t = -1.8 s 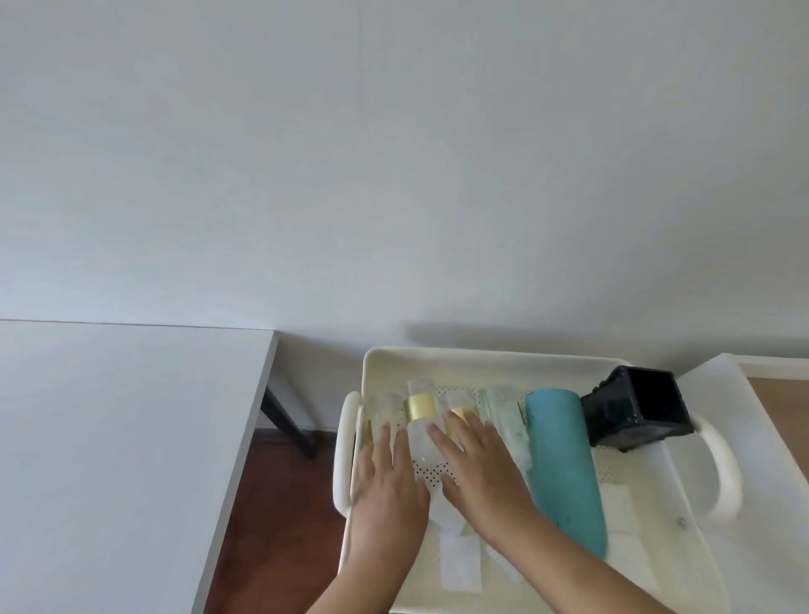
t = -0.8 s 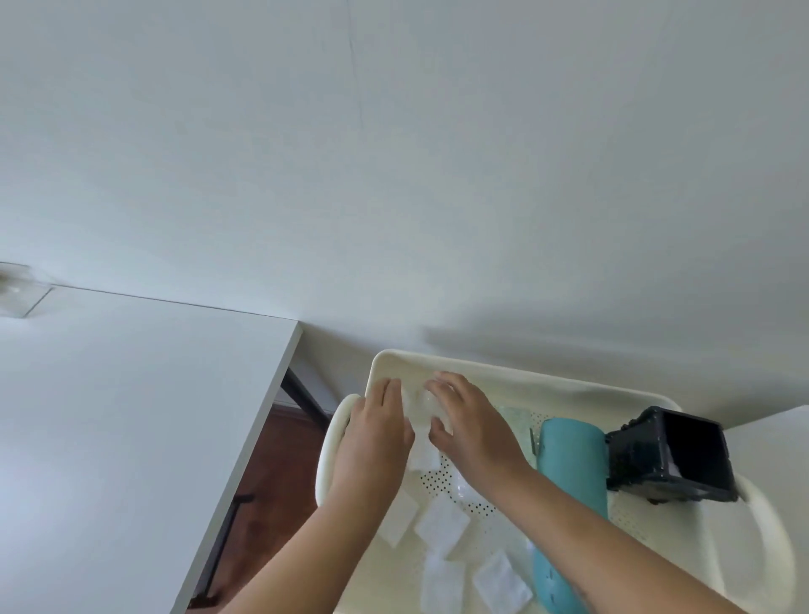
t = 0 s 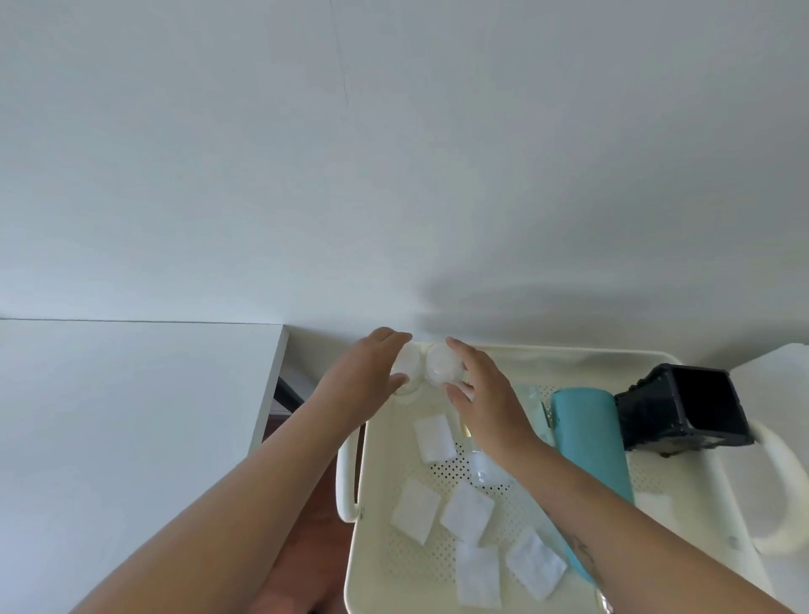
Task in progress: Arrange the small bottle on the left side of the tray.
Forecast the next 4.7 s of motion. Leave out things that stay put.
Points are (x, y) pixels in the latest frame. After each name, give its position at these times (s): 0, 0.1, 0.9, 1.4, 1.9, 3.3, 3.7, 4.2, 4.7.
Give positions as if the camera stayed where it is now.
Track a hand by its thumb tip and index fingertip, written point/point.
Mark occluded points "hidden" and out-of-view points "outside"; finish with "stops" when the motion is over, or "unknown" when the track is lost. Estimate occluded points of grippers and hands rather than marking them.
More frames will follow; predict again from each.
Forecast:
small frosted bottle with gold band: (485, 465) (485, 465) (485, 465) (514, 440) (503, 435) (539, 387) (528, 380) (529, 375) hidden
small pale green bottle: (535, 411) (535, 411) (535, 411) (527, 418) (528, 417) (535, 380) (529, 376) (534, 374) (536, 377)
left hand: (406, 372)/(410, 330) (406, 374)/(410, 329) (496, 465)/(477, 426) (514, 475)/(479, 438) (504, 474)/(467, 429) (511, 392)/(506, 347) (493, 379)/(500, 336) (497, 380)/(497, 333) (526, 392)/(530, 351)
right hand: (448, 383)/(448, 340) (447, 385)/(448, 339) (544, 473)/(535, 442) (529, 489)/(532, 460) (522, 483)/(529, 462) (534, 397)/(532, 353) (534, 391)/(535, 348) (534, 391)/(538, 349) (569, 416)/(572, 378)

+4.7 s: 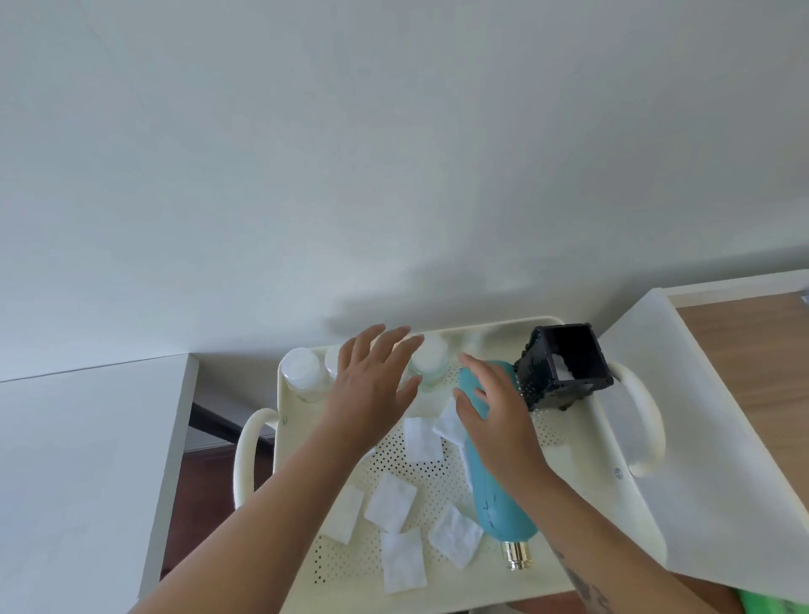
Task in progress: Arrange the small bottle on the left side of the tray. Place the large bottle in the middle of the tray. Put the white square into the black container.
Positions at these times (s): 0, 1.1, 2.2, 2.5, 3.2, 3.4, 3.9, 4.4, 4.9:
large teal bottle with gold cap: (490, 471) (501, 451) (488, 370) (486, 358) (485, 349) (486, 348) (484, 338) stops
left hand: (418, 377)/(417, 337) (493, 473)/(475, 446) (460, 350)/(465, 344) (463, 324)/(464, 318) (475, 314)/(461, 311) (478, 317)/(461, 312) (365, 408)/(360, 404) (347, 426)/(340, 402) (347, 427)/(345, 413)
right hand: (458, 391)/(456, 355) (522, 467)/(528, 438) (519, 375)/(498, 343) (502, 365)/(506, 309) (503, 333)/(503, 284) (506, 334)/(505, 284) (468, 402)/(466, 397) (419, 430)/(417, 408) (421, 427)/(422, 422)

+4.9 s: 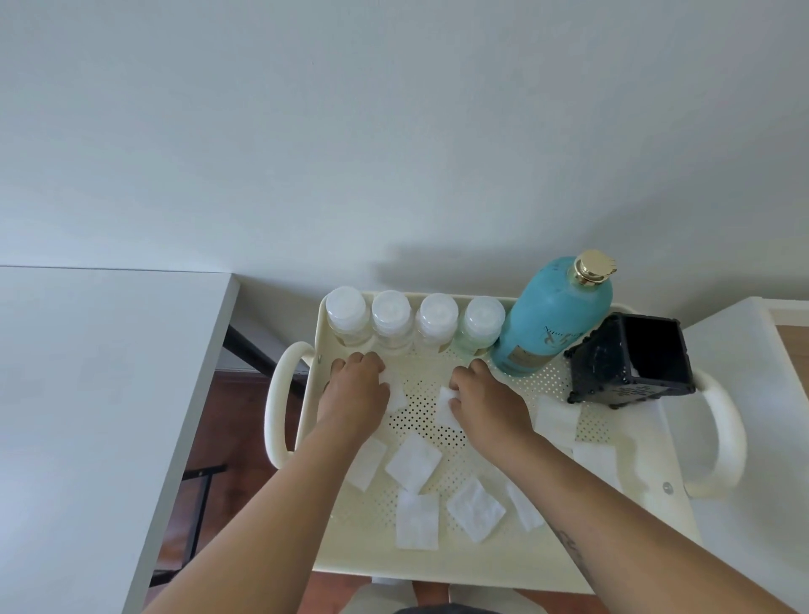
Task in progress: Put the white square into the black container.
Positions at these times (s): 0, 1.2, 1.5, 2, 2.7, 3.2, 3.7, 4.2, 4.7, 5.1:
white square cotton pad: (393, 392) (481, 394) (547, 384) (615, 399) (648, 389) (695, 367) (665, 349) (651, 352) (649, 353) (644, 348)
white square cotton pad: hidden (596, 380) (677, 351) (646, 356) (648, 355) hidden hidden hidden hidden hidden
white square cotton pad: (447, 408) (447, 408) (447, 408) (447, 408) (447, 408) (447, 408) (447, 408) (447, 408) (447, 408) (465, 382)
left hand: (380, 378)/(380, 364) (450, 365)/(458, 364) (500, 355)/(509, 350) (547, 376)/(562, 370) (588, 366)/(601, 359) (634, 356)/(639, 343) (485, 397)/(492, 398) (482, 423)/(469, 386) (482, 401)/(470, 385) (477, 387)/(476, 389)
right hand: (457, 394)/(459, 389) (627, 375)/(616, 364) (692, 326)/(688, 330) (659, 334)/(649, 324) (666, 359)/(644, 379) (686, 352)/(691, 359) (674, 346)/(677, 354) (650, 368)/(641, 375) (642, 367)/(632, 384) (645, 367)/(632, 370)

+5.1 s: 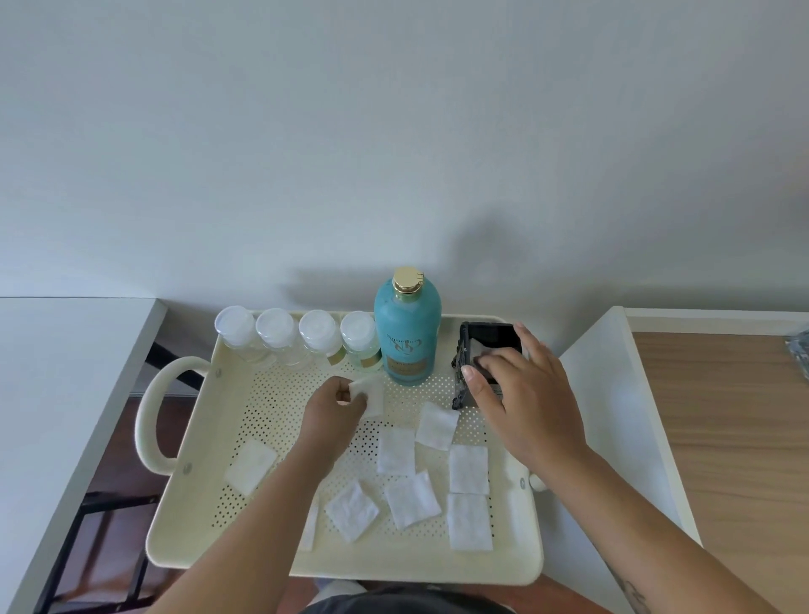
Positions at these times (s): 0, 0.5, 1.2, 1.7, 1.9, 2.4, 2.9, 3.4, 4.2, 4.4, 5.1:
white square cotton pad: (368, 394) (418, 384) (477, 347) (493, 349) (489, 350) (486, 355) (483, 355) hidden hidden hidden hidden
white square cotton pad: (250, 466) (250, 466) (250, 466) (250, 466) (253, 461) (259, 448) (272, 447) (397, 390) (495, 351) (489, 350) (482, 353)
white square cotton pad: (300, 466) (300, 466) (300, 466) (300, 466) (300, 466) (300, 466) (300, 466) (300, 466) (300, 466) (300, 466) (314, 459)
left hand: (360, 395)/(358, 397) (413, 383)/(412, 380) (290, 415)/(285, 413) (257, 449)/(249, 427) (259, 450)/(255, 435) (260, 445)/(257, 434) (277, 417)/(271, 422) (404, 366)/(392, 356) (332, 423)/(321, 417) (320, 441)/(306, 422) (314, 439)/(312, 441)
right hand: (472, 367)/(481, 373) (435, 376)/(437, 363) (493, 336)/(493, 336) (507, 341)/(518, 336) (504, 349)/(507, 351) (478, 373)/(493, 391) (471, 376)/(490, 387) (420, 396)/(429, 373) (511, 348)/(512, 348) (506, 349)/(509, 346) (479, 370)/(492, 379)

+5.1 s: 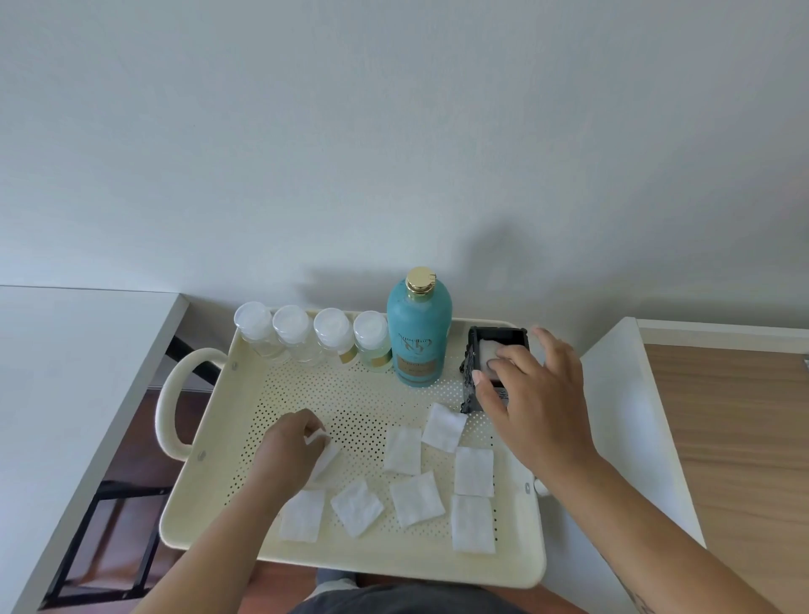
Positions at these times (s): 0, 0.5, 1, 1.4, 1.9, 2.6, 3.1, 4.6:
white square cotton pad: (322, 453) (370, 408) (460, 388) (501, 349) (501, 352) (494, 357) (496, 352) hidden
white square cotton pad: (403, 449) (403, 449) (403, 449) (403, 449) (403, 449) (401, 438) (429, 400) (485, 353)
left hand: (322, 435)/(320, 437) (370, 385)/(368, 387) (453, 371)/(440, 373) (405, 423)/(392, 412) (404, 437)/(397, 421) (385, 415)/(395, 410) (416, 379)/(422, 379) (295, 497)/(298, 493)
right hand: (487, 372)/(500, 383) (480, 375)/(490, 377) (476, 380)/(474, 388) (514, 339)/(517, 336) (509, 361)/(515, 345) (479, 381)/(493, 386) (443, 392)/(448, 375) (484, 377)/(485, 367)

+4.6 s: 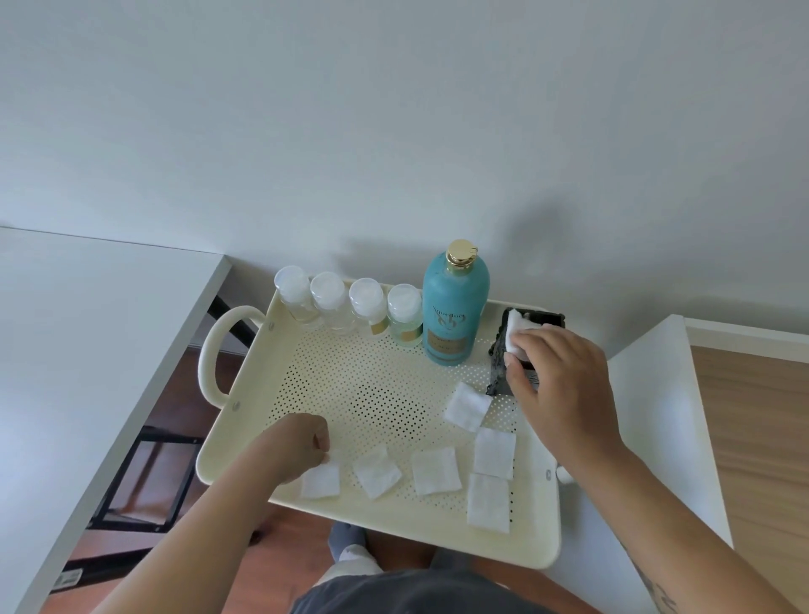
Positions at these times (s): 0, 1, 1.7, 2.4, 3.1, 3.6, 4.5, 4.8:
white square cotton pad: (321, 476) (434, 383) (540, 344) (537, 335) (531, 338) (525, 335) hidden hidden
white square cotton pad: (377, 471) (377, 471) (377, 471) (382, 475) (389, 459) (449, 387) (543, 332) (539, 335)
left hand: (319, 455)/(323, 451) (421, 362)/(422, 361) (428, 365)/(422, 364) (379, 462)/(370, 442) (374, 450)/(371, 445) (442, 376)/(437, 375) (473, 348)/(465, 330) (435, 421)/(428, 404)
right hand: (516, 358)/(518, 348) (516, 357)/(518, 356) (553, 330)/(551, 334) (536, 354)/(539, 335) (509, 374)/(519, 368) (511, 366)/(519, 350) (553, 325)/(554, 328) (551, 330)/(558, 336)

